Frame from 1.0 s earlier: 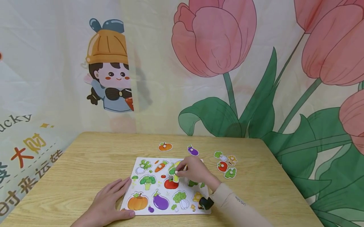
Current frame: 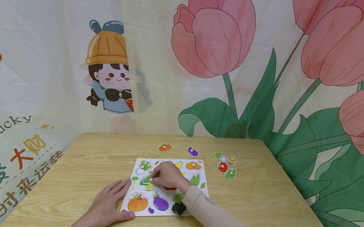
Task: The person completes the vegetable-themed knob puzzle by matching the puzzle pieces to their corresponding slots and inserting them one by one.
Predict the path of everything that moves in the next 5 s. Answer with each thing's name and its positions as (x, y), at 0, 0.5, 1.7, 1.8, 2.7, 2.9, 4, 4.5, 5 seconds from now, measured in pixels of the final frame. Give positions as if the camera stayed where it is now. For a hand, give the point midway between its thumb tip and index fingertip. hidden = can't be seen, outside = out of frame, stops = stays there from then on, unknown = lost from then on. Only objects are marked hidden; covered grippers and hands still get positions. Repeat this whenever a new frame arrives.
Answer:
right hand: (143, 179) (140, 180) (139, 180) (140, 180) (183, 159) (195, 156) (212, 165) (212, 165) (206, 166)

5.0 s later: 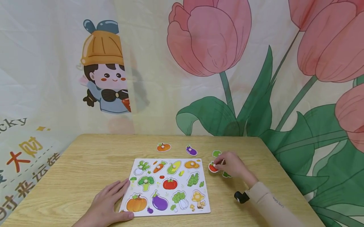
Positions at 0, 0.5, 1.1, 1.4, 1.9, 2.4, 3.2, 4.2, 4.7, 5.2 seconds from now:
red tomato puzzle piece: (214, 167) (203, 174) (185, 179) (177, 181) (171, 183) stops
right hand: (204, 165) (193, 171) (177, 176) (169, 177) (163, 180) (160, 180) (160, 181) (161, 180) (174, 171) (201, 165)

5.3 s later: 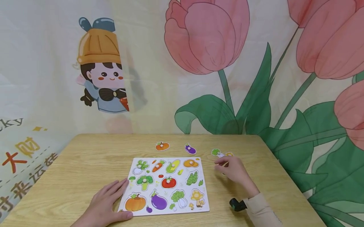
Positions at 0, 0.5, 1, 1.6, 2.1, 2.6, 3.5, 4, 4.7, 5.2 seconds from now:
green pea pod puzzle piece: (228, 170) (228, 170) (227, 171) (223, 171) (213, 172) (203, 176) (192, 179) stops
right hand: (205, 164) (219, 165) (218, 169) (215, 169) (204, 170) (194, 173) (184, 175) stops

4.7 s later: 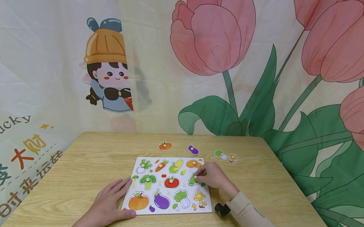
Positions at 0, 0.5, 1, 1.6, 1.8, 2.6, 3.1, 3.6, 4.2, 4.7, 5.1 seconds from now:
orange pumpkin puzzle piece: (166, 146) (166, 146) (166, 146) (166, 146) (166, 146) (166, 146) (166, 146) (165, 146) (165, 147) (168, 149) (166, 165)
right hand: (185, 176) (185, 177) (185, 177) (185, 176) (186, 171) (167, 150) (160, 145) (157, 145) (157, 146) (160, 148) (158, 163)

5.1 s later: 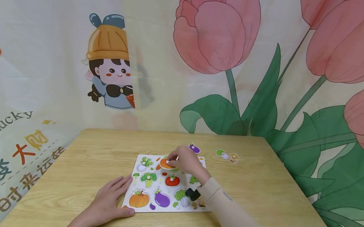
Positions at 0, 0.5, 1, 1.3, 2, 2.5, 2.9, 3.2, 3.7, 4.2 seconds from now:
orange pumpkin puzzle piece: (167, 163) (157, 189) (149, 198) (146, 198) (140, 199) stops
right hand: (159, 161) (149, 185) (140, 194) (137, 194) (132, 195) (130, 195) (129, 195) (129, 196) (129, 196) (131, 193)

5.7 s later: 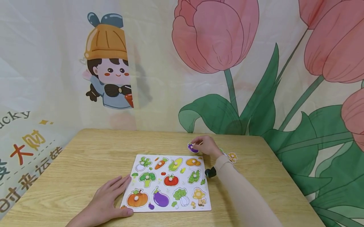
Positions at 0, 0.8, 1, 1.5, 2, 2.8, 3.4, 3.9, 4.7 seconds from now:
purple eggplant puzzle piece: (193, 148) (193, 149) (192, 149) (185, 154) (178, 174) (164, 197) (161, 199) stops
right hand: (183, 144) (182, 147) (181, 146) (175, 153) (168, 172) (154, 193) (150, 196) stops

